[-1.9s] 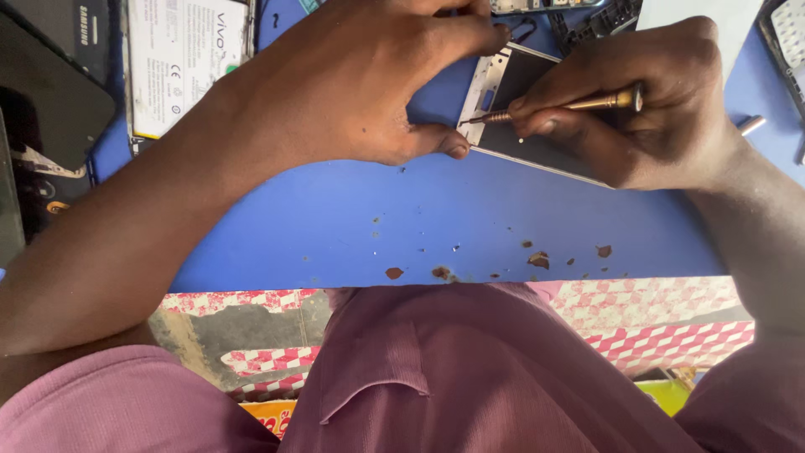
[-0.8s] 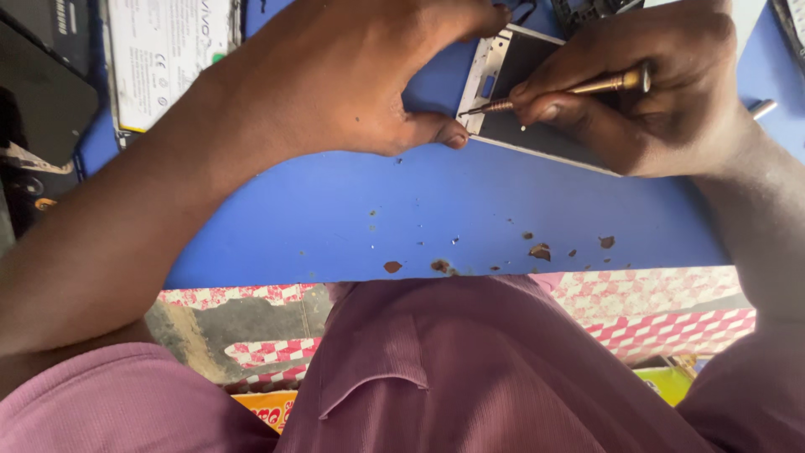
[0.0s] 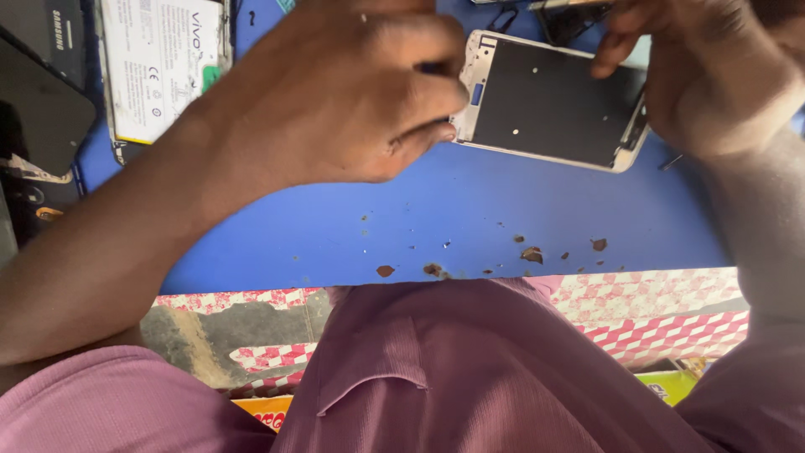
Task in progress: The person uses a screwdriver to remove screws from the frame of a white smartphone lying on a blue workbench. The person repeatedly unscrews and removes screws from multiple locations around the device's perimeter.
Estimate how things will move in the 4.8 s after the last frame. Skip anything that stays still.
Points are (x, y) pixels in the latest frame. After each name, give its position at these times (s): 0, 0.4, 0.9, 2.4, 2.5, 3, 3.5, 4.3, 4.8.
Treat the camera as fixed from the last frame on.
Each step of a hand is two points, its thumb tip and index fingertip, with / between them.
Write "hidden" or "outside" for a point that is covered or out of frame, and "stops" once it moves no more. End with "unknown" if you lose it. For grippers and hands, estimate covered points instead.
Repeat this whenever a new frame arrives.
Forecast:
white smartphone frame with black panel: (553, 102) (571, 101) (566, 105) (547, 113) (546, 109) (542, 108) (541, 106) (538, 109) (536, 120)
gold precision screwdriver: (581, 3) hidden hidden (560, 63) (561, 63) (557, 63) (563, 46) (556, 64) (557, 69)
left hand: (445, 134)/(450, 114) (459, 165)/(457, 143) (429, 105)/(422, 94) (466, 160)/(457, 61) (465, 164)/(457, 59) (456, 155)/(451, 51) (459, 150)/(455, 46) (448, 159)/(453, 54) (456, 162)/(458, 56)
right hand: (655, 33)/(635, 38) (637, 52)/(623, 48) (596, 79)/(593, 63) (559, 60)/(549, 61) (559, 67)/(550, 69) (566, 69)/(554, 66) (546, 48)/(535, 46) (561, 78)/(544, 75) (563, 62)/(551, 63)

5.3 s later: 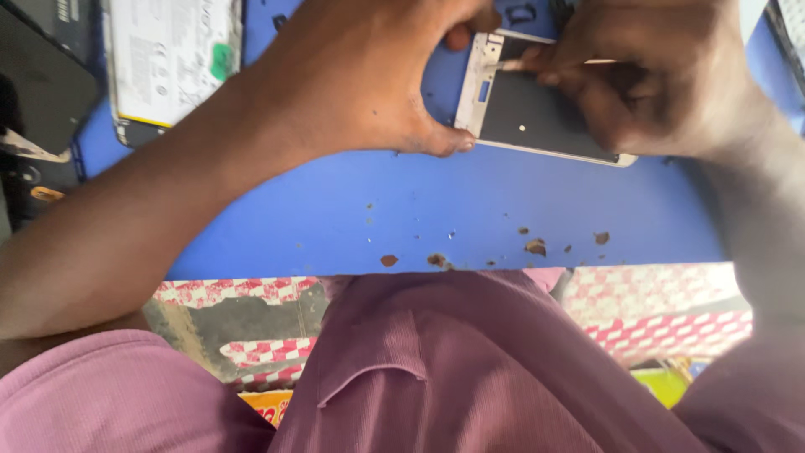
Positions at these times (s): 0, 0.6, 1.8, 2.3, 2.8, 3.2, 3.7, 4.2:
white smartphone frame with black panel: (551, 98) (550, 98) (667, 177) (539, 123) (441, 128) (458, 128) (443, 160) (445, 156)
gold precision screwdriver: (572, 63) (576, 39) outside outside (649, 27) (569, 81) (478, 122) (423, 134)
left hand: (462, 147)/(480, 37) (461, 140)/(472, 25) (557, 116)/(539, 98) (474, 95)/outside (439, 82)/outside (378, 169)/(439, 45) (377, 161)/(477, 27) (382, 156)/(465, 40)
right hand: (571, 58)/(556, 68) (570, 35)/(561, 38) outside unknown

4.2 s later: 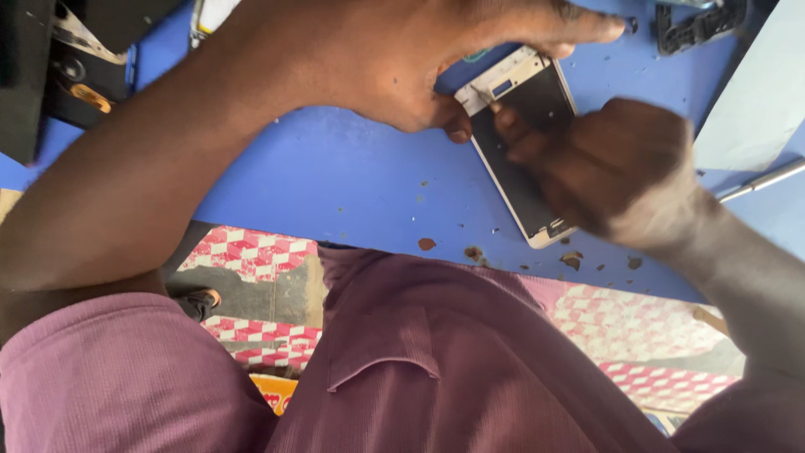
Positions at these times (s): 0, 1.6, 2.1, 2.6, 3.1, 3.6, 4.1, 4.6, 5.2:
white smartphone frame with black panel: (533, 146) hidden (562, 112) (562, 108) (576, 104) (592, 100) (590, 99) (591, 105) (585, 99)
gold precision screwdriver: (509, 122) (545, 83) (520, 82) (551, 69) (543, 73) (554, 77) (545, 74) (560, 52) (565, 84)
right hand: (535, 147)/(519, 133) (565, 106)/(566, 83) (554, 116)/(546, 88) (568, 98)/(569, 65) (563, 115)/(563, 86) (570, 135)/(561, 107) (573, 115)/(569, 92) (577, 98)/(578, 55) (557, 120)/(562, 94)

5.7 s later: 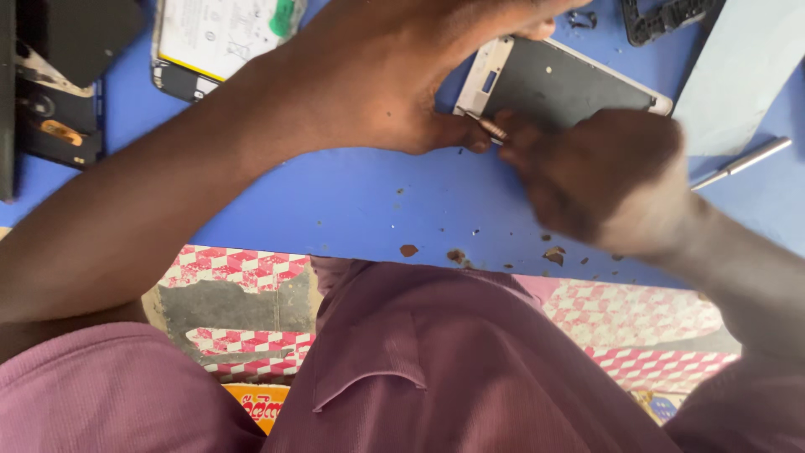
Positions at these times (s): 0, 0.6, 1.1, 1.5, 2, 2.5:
white smartphone frame with black panel: (560, 98) (551, 106) (540, 109) (523, 73) (491, 141) (494, 142)
gold precision screwdriver: (496, 131) (508, 108) (547, 68) (610, 66) (540, 150) (460, 105)
left hand: (467, 146)/(543, 6) (467, 147)/outside (477, 146)/outside (416, 69)/outside (408, 106)/(531, 34) (474, 75)/(485, 50)
right hand: (538, 138)/(516, 118) (559, 124)/(543, 107) (573, 81)/(567, 51) (607, 75)/(603, 47) (536, 152)/(534, 131) (494, 133)/(472, 101)

